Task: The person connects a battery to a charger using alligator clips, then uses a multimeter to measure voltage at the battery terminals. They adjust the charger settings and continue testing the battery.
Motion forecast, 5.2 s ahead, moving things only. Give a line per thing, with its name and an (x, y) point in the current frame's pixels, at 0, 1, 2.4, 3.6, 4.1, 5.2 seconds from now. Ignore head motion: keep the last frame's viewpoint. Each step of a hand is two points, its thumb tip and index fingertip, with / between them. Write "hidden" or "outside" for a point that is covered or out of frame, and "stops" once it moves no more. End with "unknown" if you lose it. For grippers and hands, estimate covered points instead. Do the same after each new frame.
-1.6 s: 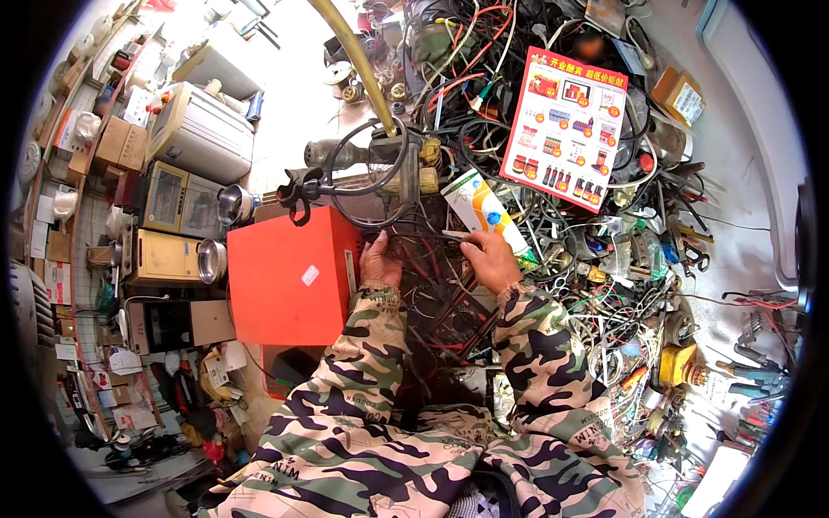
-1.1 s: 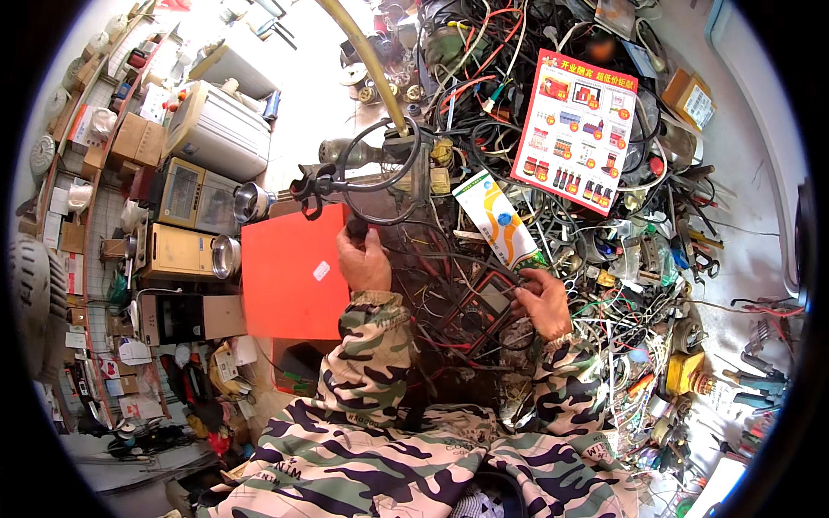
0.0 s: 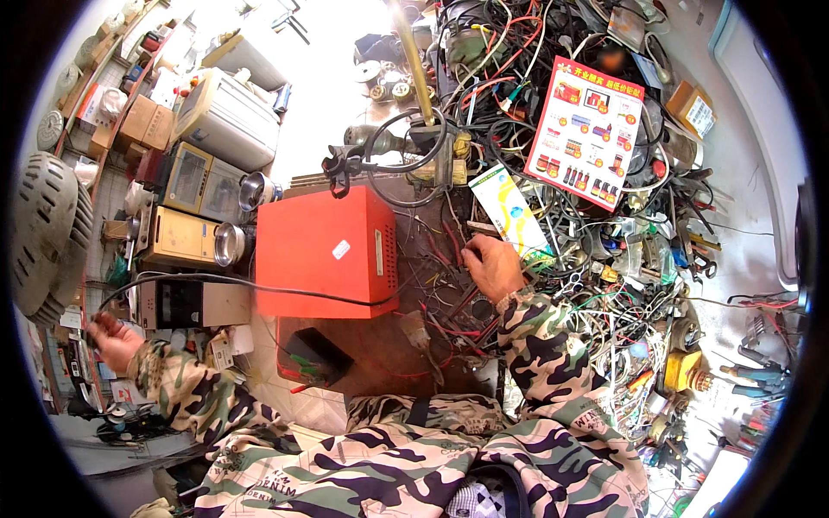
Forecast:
black power cord with plug: (253, 285) (286, 467) (305, 279) (303, 230) (336, 292) (342, 278)
left hand: (87, 325)/(91, 316) (104, 418)/(84, 376) (337, 182)/(332, 174) (335, 160)/(330, 156) (326, 173)/(328, 169) (287, 208)/(286, 186)
right hand: (466, 251)/(471, 250) (410, 314)/(401, 301) (407, 257)/(401, 247) (301, 258)/(310, 245) (363, 294)/(362, 280) (390, 79)/(389, 83)

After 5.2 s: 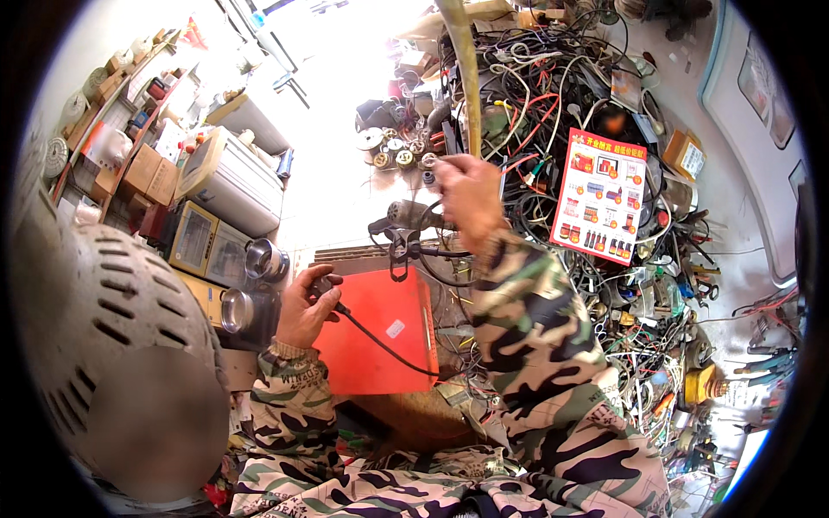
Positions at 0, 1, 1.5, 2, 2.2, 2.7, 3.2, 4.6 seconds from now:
black power cord with plug: (402, 359) (491, 298) (520, 215) (540, 133) (517, 133) (405, 259) (481, 327) (476, 213)
left hand: (335, 292)/(330, 269) (369, 162)/(369, 155) (446, 167)/(446, 153) (442, 174)/(442, 124) (453, 164)/(449, 145) (396, 352)/(396, 362) (479, 439)/(480, 421) (412, 327)/(411, 309)
right hand: (439, 165)/(435, 168) (543, 278)/(546, 269) (555, 305)/(551, 286) (579, 168)/(568, 161) (548, 154)/(537, 147) (520, 265)/(520, 260) (496, 396)/(486, 399) (488, 130)/(493, 125)

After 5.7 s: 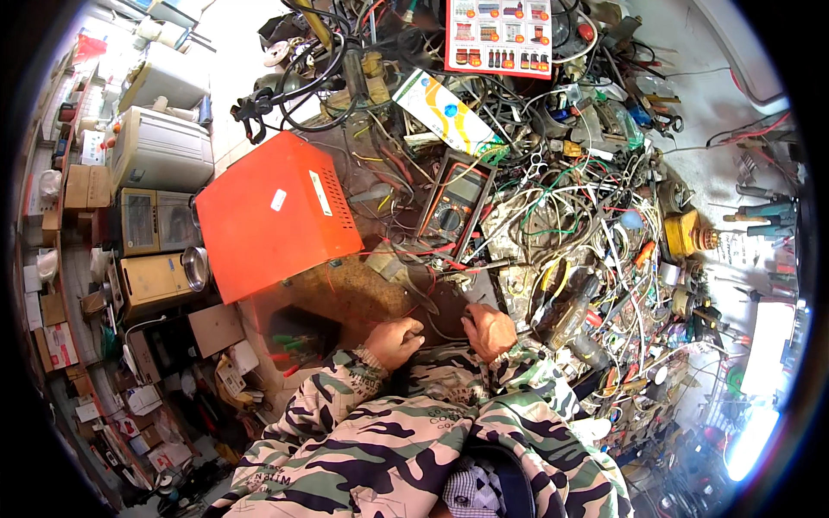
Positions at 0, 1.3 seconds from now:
left hand: (421, 341)/(418, 328) (376, 343)/(373, 325)
right hand: (464, 319)/(470, 310) (414, 193)/(419, 193)

